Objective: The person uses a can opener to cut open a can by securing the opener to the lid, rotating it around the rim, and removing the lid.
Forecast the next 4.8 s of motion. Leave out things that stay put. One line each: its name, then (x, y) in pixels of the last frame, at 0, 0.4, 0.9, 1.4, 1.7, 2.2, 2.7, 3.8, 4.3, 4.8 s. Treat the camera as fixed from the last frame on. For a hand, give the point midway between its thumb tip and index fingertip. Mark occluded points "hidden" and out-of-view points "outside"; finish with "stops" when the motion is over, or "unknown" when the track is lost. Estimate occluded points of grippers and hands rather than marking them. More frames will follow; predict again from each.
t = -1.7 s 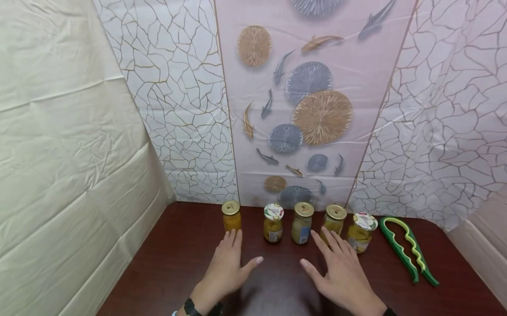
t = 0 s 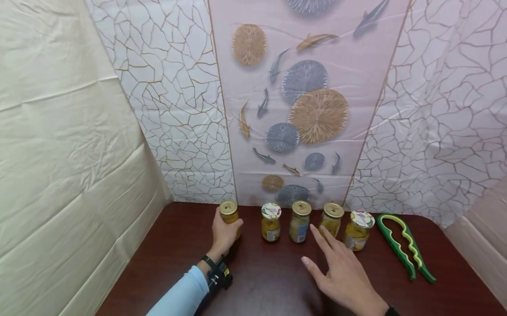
slim glass jar of orange fruit: (231, 220) (230, 220) (231, 220) (229, 220) (229, 225) (234, 239) (236, 251) (238, 257) (242, 260) (248, 261)
gold metal lid with white inside: (228, 207) (228, 207) (228, 207) (227, 208) (227, 210) (231, 223) (235, 235) (237, 240) (241, 243) (248, 244)
green jar opener: (405, 246) (405, 246) (405, 246) (405, 246) (405, 246) (408, 247) (406, 246) (411, 237) (391, 218) (349, 226)
left hand: (240, 211) (241, 211) (241, 211) (240, 212) (242, 213) (250, 228) (253, 242) (255, 248) (260, 250) (265, 252)
right hand: (311, 239) (312, 238) (338, 236) (396, 232) (409, 241) (413, 256) (407, 264) (420, 251) (408, 236) (370, 237)

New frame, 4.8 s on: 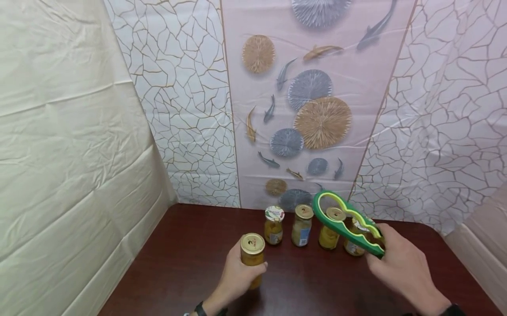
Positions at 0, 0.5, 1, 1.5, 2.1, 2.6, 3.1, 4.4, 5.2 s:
slim glass jar of orange fruit: (253, 261) (267, 260) (278, 253) (279, 255) (279, 256) (280, 260) (281, 265) (278, 274) (281, 273)
gold metal lid with white inside: (253, 244) (267, 244) (280, 236) (282, 238) (281, 239) (282, 243) (283, 246) (285, 252) (292, 251)
green jar opener: (353, 226) (320, 228) (288, 234) (283, 237) (282, 238) (282, 241) (283, 245) (284, 252) (291, 251)
left hand: (269, 252) (282, 250) (294, 242) (296, 242) (296, 247) (297, 252) (299, 257) (299, 262) (301, 261)
right hand: (372, 240) (344, 234) (315, 234) (309, 237) (310, 246) (315, 250) (316, 251) (320, 253) (326, 252)

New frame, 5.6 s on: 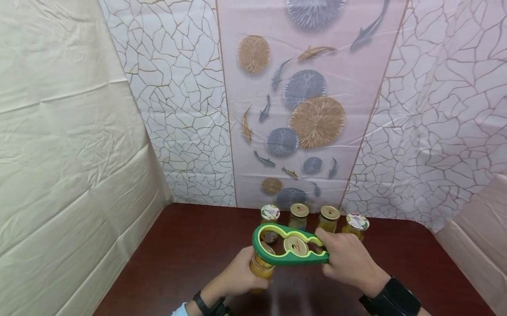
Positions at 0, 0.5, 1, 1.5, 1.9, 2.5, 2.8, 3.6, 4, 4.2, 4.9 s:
slim glass jar of orange fruit: (261, 269) (256, 268) (249, 256) (231, 244) (227, 245) (227, 246) (227, 247) (226, 237) (228, 228) stops
gold metal lid with white inside: (295, 247) (296, 246) (302, 245) (309, 245) (309, 246) (309, 248) (307, 249) (294, 253) (296, 250) (296, 250) (301, 250)
green jar opener: (295, 246) (296, 245) (302, 244) (309, 245) (309, 245) (309, 247) (307, 248) (294, 253) (296, 249) (296, 249) (301, 249)
left hand: (281, 266) (276, 262) (265, 250) (246, 236) (242, 236) (241, 237) (241, 237) (239, 229) (241, 220) stops
right hand: (330, 251) (331, 250) (336, 250) (343, 251) (343, 254) (342, 255) (339, 255) (328, 258) stops

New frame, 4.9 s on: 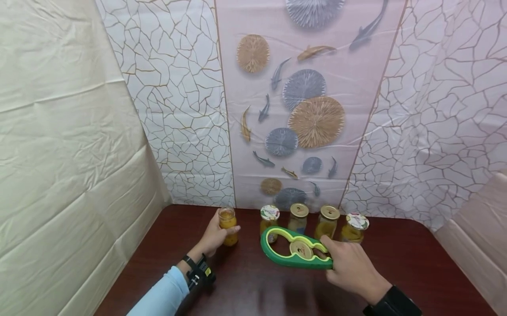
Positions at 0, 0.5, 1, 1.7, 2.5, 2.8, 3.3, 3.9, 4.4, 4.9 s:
gold metal lid with white inside: (301, 250) (306, 250) (306, 250) (314, 252) (315, 254) (311, 257) (297, 262) (292, 264) (291, 264) (291, 260)
green jar opener: (301, 249) (306, 249) (306, 249) (315, 251) (315, 253) (311, 256) (297, 262) (291, 264) (290, 264) (292, 258)
left hand: (241, 217) (241, 217) (240, 218) (233, 255) (246, 272) (263, 271) (294, 255) (296, 254) (296, 253) (297, 249)
right hand: (332, 257) (336, 255) (337, 256) (344, 261) (345, 264) (341, 265) (328, 269) (322, 268) (322, 267) (324, 263)

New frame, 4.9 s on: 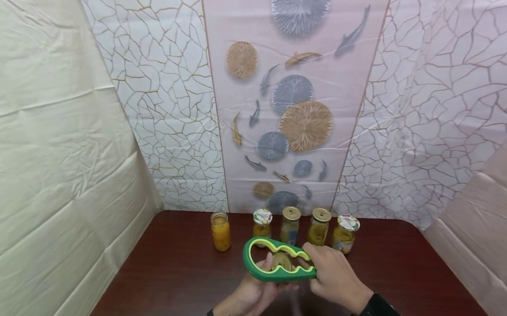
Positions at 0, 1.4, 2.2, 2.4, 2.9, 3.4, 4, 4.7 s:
gold metal lid with white inside: (282, 262) (241, 289) (218, 303) (218, 301) (220, 298) (222, 282) (224, 263) (224, 261)
green jar opener: (284, 261) (299, 249) (298, 248) (296, 252) (300, 252) (301, 247) stops
left hand: (288, 251) (255, 286) (228, 306) (228, 303) (228, 303) (230, 285) (232, 265) (233, 264)
right hand: (315, 265) (314, 251) (312, 251) (312, 253) (315, 253) (320, 252) stops

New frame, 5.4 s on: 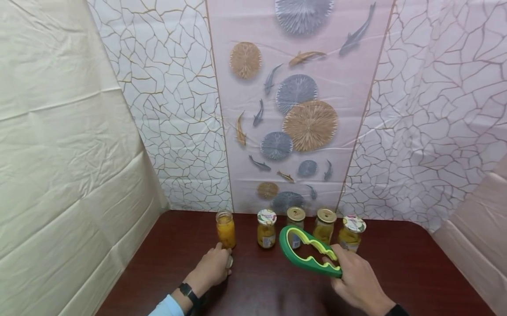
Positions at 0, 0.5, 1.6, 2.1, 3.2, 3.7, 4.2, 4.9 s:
green jar opener: (314, 253) (317, 247) (316, 245) (314, 242) (311, 250) (311, 244) (313, 237) (282, 237)
glass jar with white patterned lid: (266, 229) (266, 229) (266, 229) (266, 229) (265, 228) (265, 233) (265, 246) (276, 253)
left hand: (236, 262) (239, 271) (259, 250) (268, 228) (272, 224) (274, 229) (271, 240) (287, 245)
right hand: (335, 262) (334, 251) (338, 246) (343, 250) (337, 261) (342, 260) (339, 256) (313, 242)

